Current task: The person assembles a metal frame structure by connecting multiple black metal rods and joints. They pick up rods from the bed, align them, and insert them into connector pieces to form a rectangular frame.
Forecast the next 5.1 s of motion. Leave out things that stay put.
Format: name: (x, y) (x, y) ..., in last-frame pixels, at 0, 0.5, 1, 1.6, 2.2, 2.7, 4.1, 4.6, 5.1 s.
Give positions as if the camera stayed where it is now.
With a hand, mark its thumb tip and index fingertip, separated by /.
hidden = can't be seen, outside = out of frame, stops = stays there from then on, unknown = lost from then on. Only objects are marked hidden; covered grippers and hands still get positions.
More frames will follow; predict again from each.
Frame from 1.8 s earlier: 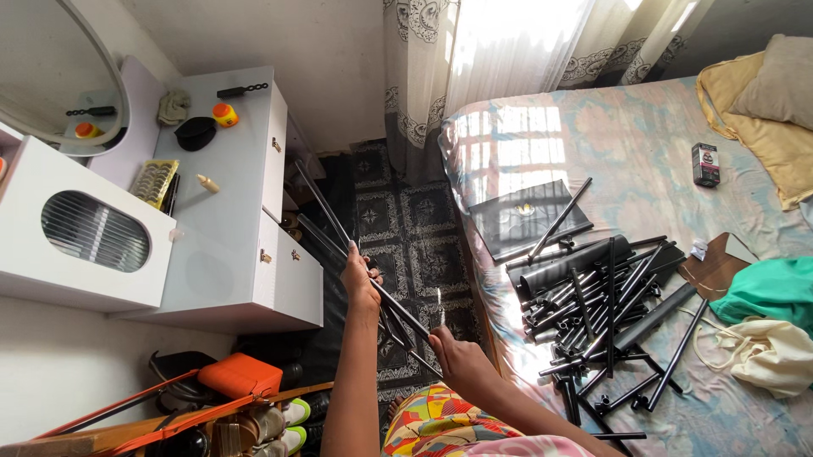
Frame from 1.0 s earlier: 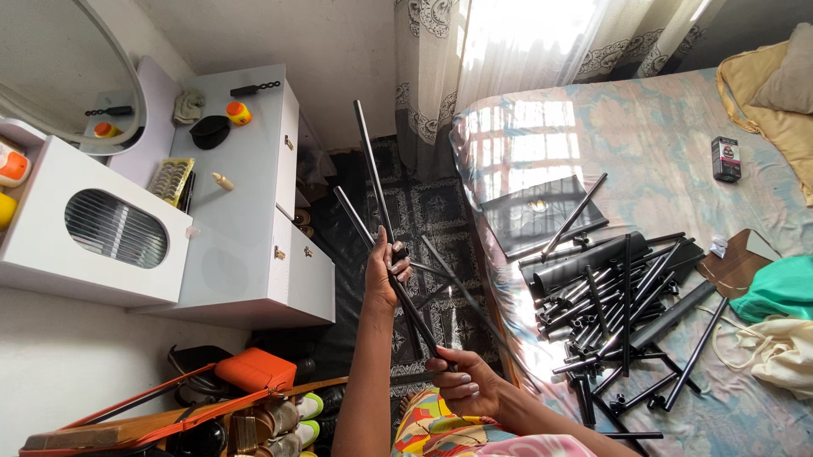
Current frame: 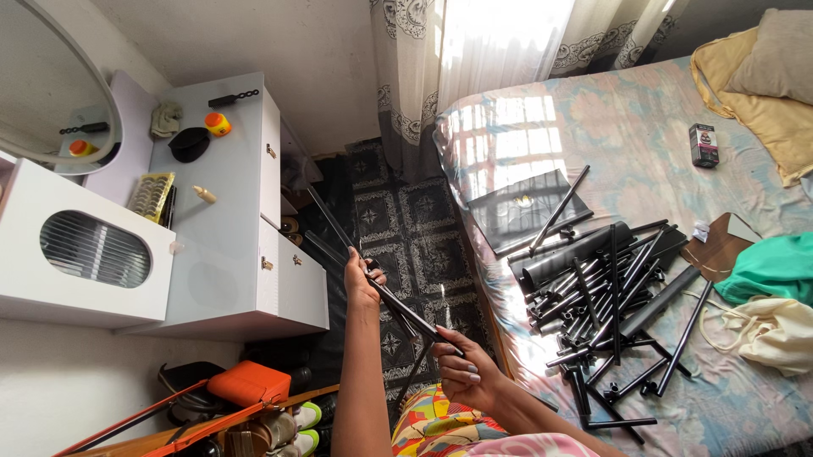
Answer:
black metal rod frame with connectors: (363, 264) (294, 259) (374, 261) (413, 268) (396, 285) (396, 298) (319, 288) (369, 290) (386, 294)
black metal rod: (379, 289) (304, 272) (369, 275) (409, 271) (604, 294) hidden hidden hidden hidden
black metal rod: hidden hidden hidden hidden hidden (533, 360) hidden (540, 219) (529, 253)
left hand: (347, 247)/(360, 271) (275, 247)/(296, 258) (373, 246)/(383, 270) (405, 256)/(423, 265) (399, 276)/(403, 267) (387, 289)/(404, 269) (307, 275)/(329, 270) (374, 295)/(355, 276) (385, 280)/(396, 277)
right hand: (441, 335)/(450, 368) (489, 371)/(498, 385) (549, 288)/(545, 293) (454, 339)/(444, 332) (585, 322)/(611, 318) (476, 289)/(472, 271) (444, 268)/(454, 280) (527, 205)/(520, 226) (535, 229)/(535, 256)

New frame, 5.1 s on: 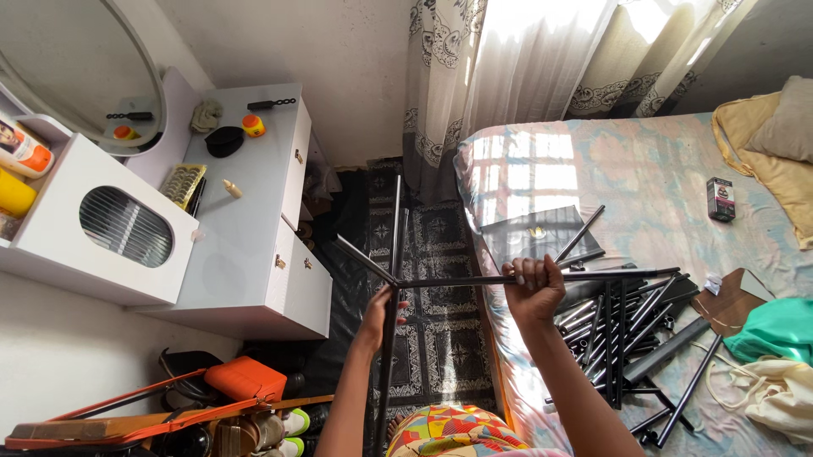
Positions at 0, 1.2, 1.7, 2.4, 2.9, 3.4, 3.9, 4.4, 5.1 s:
black metal rod frame with connectors: (391, 302) (350, 272) (334, 278) (414, 302) (438, 326) (438, 335) (454, 342) (441, 319) (472, 335)
black metal rod: (540, 278) (454, 293) (511, 287) (601, 301) stops
black metal rod: hidden hidden hidden hidden (494, 243) (509, 259) (509, 275) (534, 277) (541, 253)
left hand: (392, 288)/(403, 287) (362, 264)/(358, 293) (335, 271)/(343, 286) (413, 292)/(427, 310) (430, 299)/(452, 329) (443, 333)/(460, 322) (476, 351)/(464, 364) (475, 321)/(469, 308) (490, 331)/(477, 352)
right hand: (548, 257)/(545, 283) (520, 311)/(518, 298) (553, 304)/(550, 292) (579, 347)/(596, 336) (483, 293)/(449, 299) (495, 277)/(481, 279) (533, 251)/(517, 262) (524, 274)/(515, 282) (519, 276)/(514, 286)

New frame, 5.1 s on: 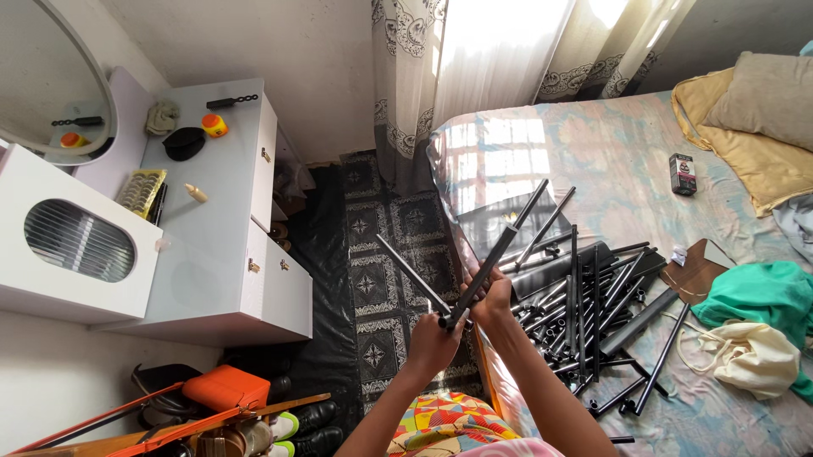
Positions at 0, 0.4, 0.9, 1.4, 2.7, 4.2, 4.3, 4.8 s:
black metal rod frame with connectors: (448, 322) (443, 301) (463, 314) (449, 306) (415, 296) (471, 285) (467, 285) (460, 286)
black metal rod: (511, 235) (510, 231) (499, 252) (503, 251) (449, 256) (594, 303) (595, 303) hidden
left hand: (466, 317)/(455, 339) (460, 300)/(456, 319) (469, 320)/(453, 325) (464, 305)/(455, 319) (435, 300)/(444, 322) (487, 291)/(468, 270) (483, 288)/(475, 275) (454, 272)/(469, 275)
right hand: (491, 260)/(487, 270) (504, 244)/(494, 266) (484, 266)/(485, 281) (492, 259)/(489, 271) (448, 262)/(430, 270) (581, 330)/(589, 323) (582, 331)/(595, 318) (552, 301)/(555, 297)

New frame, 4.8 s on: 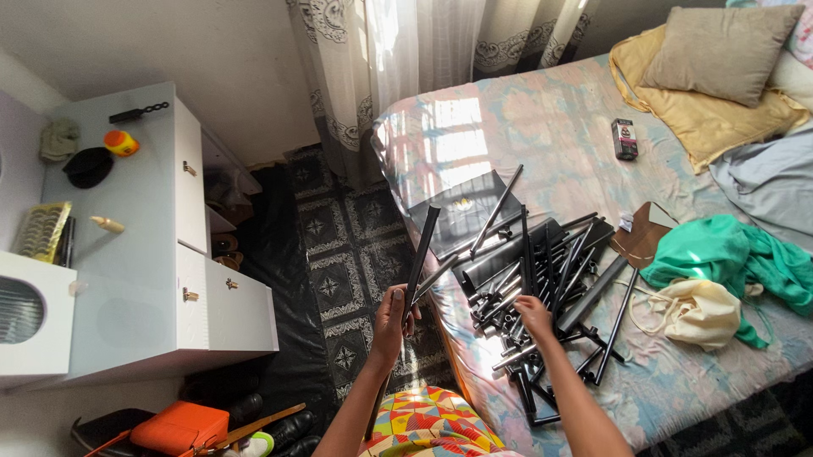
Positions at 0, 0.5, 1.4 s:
black metal rod frame with connectors: (406, 305) (357, 298) (381, 307)
black metal rod: hidden (419, 373) (528, 267)
left hand: (398, 292)/(417, 290) (354, 289)/(376, 274) (376, 303)/(403, 304)
right hand: (511, 297)/(515, 291) (399, 336)/(391, 331) (520, 292)/(537, 297)

